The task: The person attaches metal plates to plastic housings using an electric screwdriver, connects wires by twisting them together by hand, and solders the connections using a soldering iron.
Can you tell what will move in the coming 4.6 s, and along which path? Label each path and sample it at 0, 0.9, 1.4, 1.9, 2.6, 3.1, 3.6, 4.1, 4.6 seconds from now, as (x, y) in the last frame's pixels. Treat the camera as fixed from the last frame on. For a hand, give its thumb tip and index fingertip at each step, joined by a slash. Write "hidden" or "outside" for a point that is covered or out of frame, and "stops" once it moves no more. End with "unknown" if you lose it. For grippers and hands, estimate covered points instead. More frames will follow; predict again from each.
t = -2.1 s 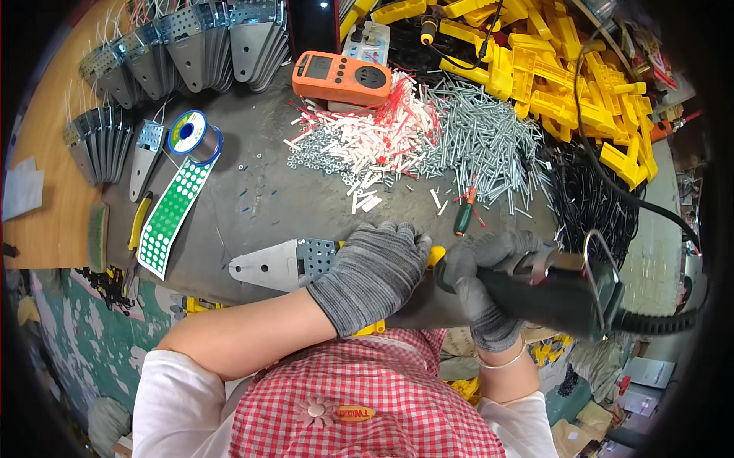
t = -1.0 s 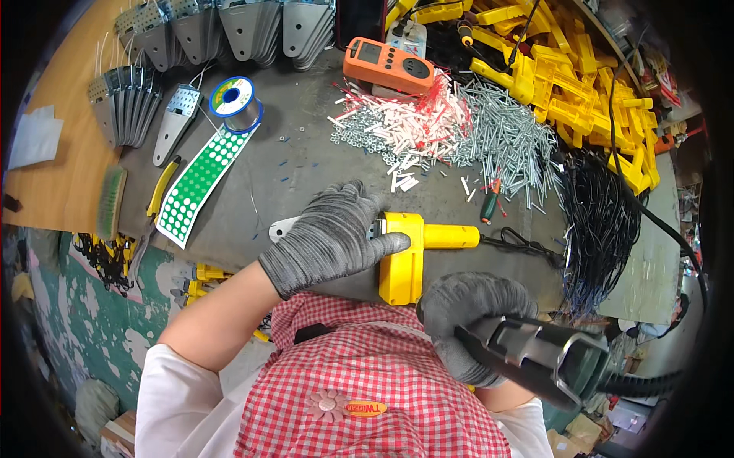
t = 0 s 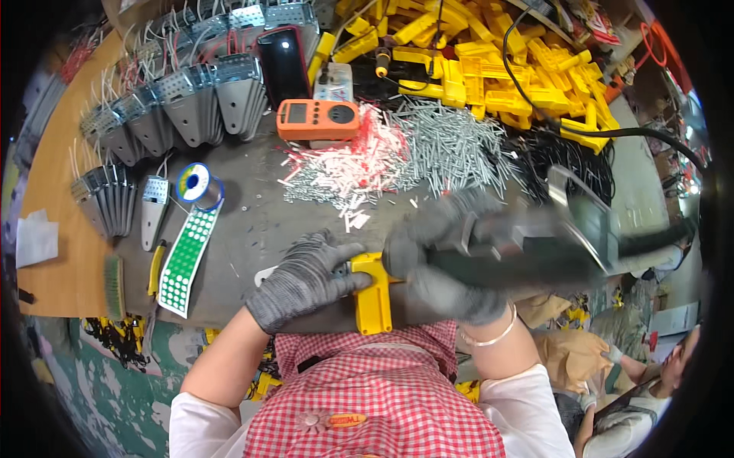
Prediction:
dark green electric screwdriver: (510, 254) (497, 207) (477, 236) (472, 236) (465, 234) (480, 238) (479, 238) (478, 238) (476, 263)
yellow housing with metal plate and black cord: (369, 279) (368, 280) (368, 280) (364, 281) (349, 282) (365, 284) (365, 284) (367, 285) (350, 284)
left hand: (364, 284)/(358, 246) (311, 241)/(305, 233) (258, 219)/(252, 213) (332, 281)/(330, 269) (314, 274)/(311, 263) (334, 280)/(329, 264) (332, 281)/(329, 265) (333, 280)/(334, 267) (262, 206)/(257, 199)
right hand: (397, 303)/(373, 261) (525, 189)/(491, 162) (508, 213)/(495, 219) (500, 209)/(485, 216) (495, 213)/(482, 211) (506, 215)/(489, 225) (505, 216)/(494, 209) (507, 216)/(493, 218) (506, 244)/(491, 242)

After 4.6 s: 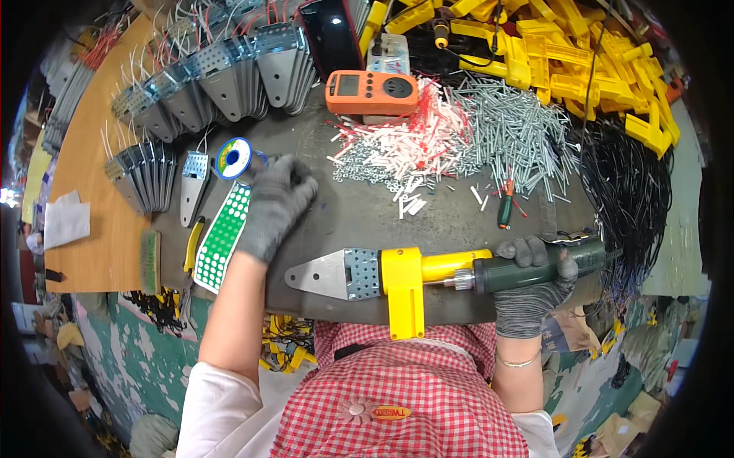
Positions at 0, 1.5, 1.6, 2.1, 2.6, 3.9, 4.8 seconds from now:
dark green electric screwdriver: (533, 268) (524, 263) (524, 266) (594, 211) stops
yellow housing with metal plate and black cord: (400, 275) (377, 271) (374, 270) (368, 258) (419, 270) (397, 265) (306, 240)
green woven sack of yellow parts: (528, 388) (528, 388) (528, 388) (528, 388) (505, 422) hidden hidden
left hand: (312, 185)/(307, 178) (353, 290)/(345, 278) (348, 286)/(339, 274) (355, 267)/(351, 237) (406, 305)/(411, 276) (403, 324)/(431, 317) (268, 250)/(257, 211)
right hand: (569, 253)/(553, 249) (546, 259)/(531, 253) (543, 258)/(531, 247) (601, 229)/(606, 214) (470, 412)/(472, 416) (575, 245)/(584, 217) (397, 73)/(400, 69)

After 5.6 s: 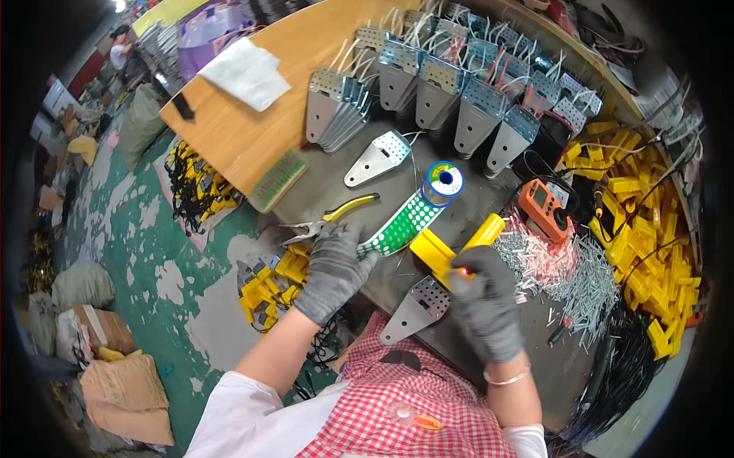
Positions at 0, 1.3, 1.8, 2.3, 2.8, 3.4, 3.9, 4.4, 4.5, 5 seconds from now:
yellow housing with metal plate and black cord: (447, 267) (449, 270) (455, 276) (266, 344) hidden hidden hidden hidden hidden hidden
perforated metal plate with white wires: (380, 157) (380, 157) (380, 157) (380, 157) (364, 152) (490, 329) stops
left hand: (374, 258)/(360, 232) (415, 278)/(416, 255) (471, 287)/(499, 235) (252, 336)/(251, 328) (318, 348)/(315, 335) (466, 397)/(480, 380) (346, 305)/(353, 297) (378, 291)/(382, 286) (381, 284)/(386, 279) (384, 309)/(392, 304)
right hand: (452, 278)/(460, 269) (498, 235)/(502, 218) (562, 240)/(556, 236) (415, 151)/(412, 139) (375, 140)/(378, 129) (503, 381)/(511, 376) (476, 391)/(469, 390) (466, 382)/(460, 383) (455, 363)/(450, 363) (473, 415)/(469, 406)

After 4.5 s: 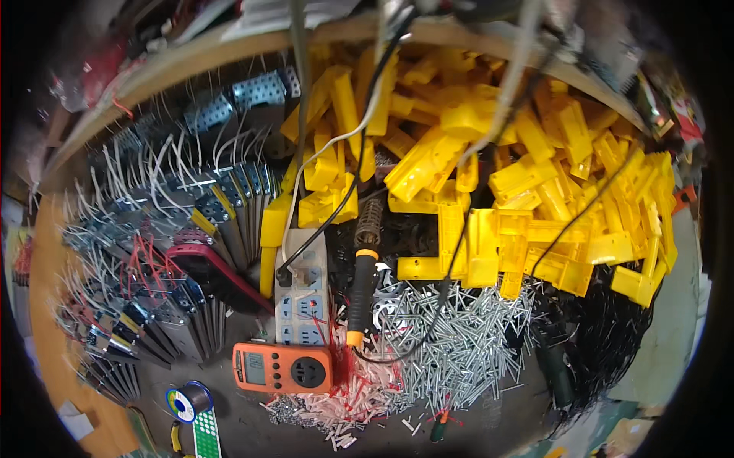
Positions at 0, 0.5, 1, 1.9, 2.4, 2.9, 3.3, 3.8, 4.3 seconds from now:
yellow plastic housing: hidden hidden hidden hidden hidden (479, 333) outside (356, 435) (359, 434)
small black wire snips: hidden (502, 307) (509, 310) (415, 456) (418, 393) (455, 372) (480, 355) (507, 335) (507, 335)
left hand: (281, 414)/(283, 404) (280, 455)/(286, 444) outside outside/(389, 456) outside/(372, 451) outside outside (352, 451)/(345, 434) (358, 449)/(347, 428)
right hand: (400, 424)/(399, 422) outside (505, 302)/(510, 288) outside/(423, 451) (407, 405)/(418, 371) (477, 361)/(505, 336) outside (506, 384)/(506, 375) (500, 384)/(501, 375)

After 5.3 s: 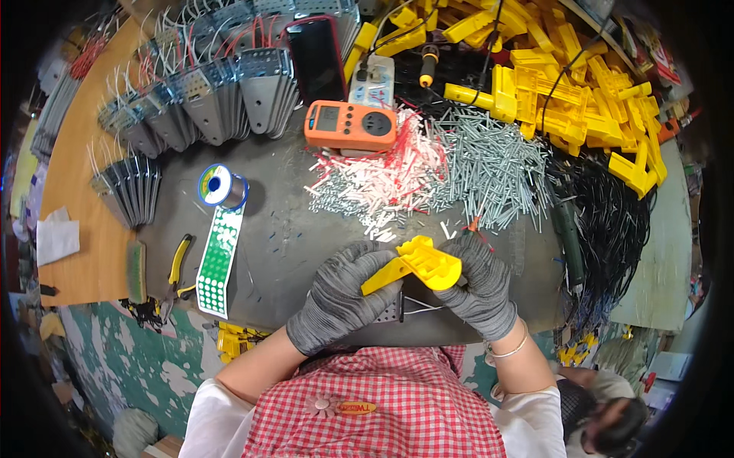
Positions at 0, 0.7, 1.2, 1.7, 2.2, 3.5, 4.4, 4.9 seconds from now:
dark green electric screwdriver: (569, 243) (569, 243) (569, 243) (569, 243) (569, 243) (553, 254) (505, 257) (501, 256)
perforated metal plate with white wires: (384, 309) (384, 309) (384, 309) (384, 309) (366, 302) (337, 296) stops
yellow plastic housing: (416, 263) (407, 243) (416, 243) (421, 250) (431, 287) (403, 275) stops
left hand: (396, 289)/(392, 257) (389, 279)/(376, 247) (392, 281)/(380, 242) (406, 317)/(387, 233) (409, 325)/(407, 258) (380, 317)/(385, 252) (376, 316)/(385, 253) (314, 215)/(308, 205)
right hand: (436, 267)/(442, 250) (403, 269)/(409, 252) (395, 267)/(403, 246) (457, 272)/(451, 252) (452, 314)/(449, 281) (532, 282)/(544, 253) (528, 239)/(521, 231) (530, 237)/(522, 243)

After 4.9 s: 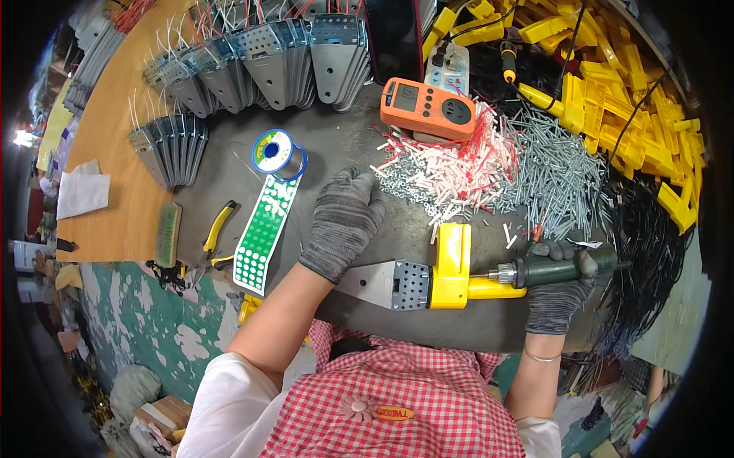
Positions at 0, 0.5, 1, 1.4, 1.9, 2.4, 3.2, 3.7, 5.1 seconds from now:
left hand: (375, 196)/(370, 185) (401, 281)/(406, 263) (409, 287)/(416, 272) (408, 286)/(414, 271) (408, 286)/(414, 269) (411, 289)/(414, 271) (412, 289)/(416, 272) (413, 293)/(419, 278) (409, 284)/(413, 262)

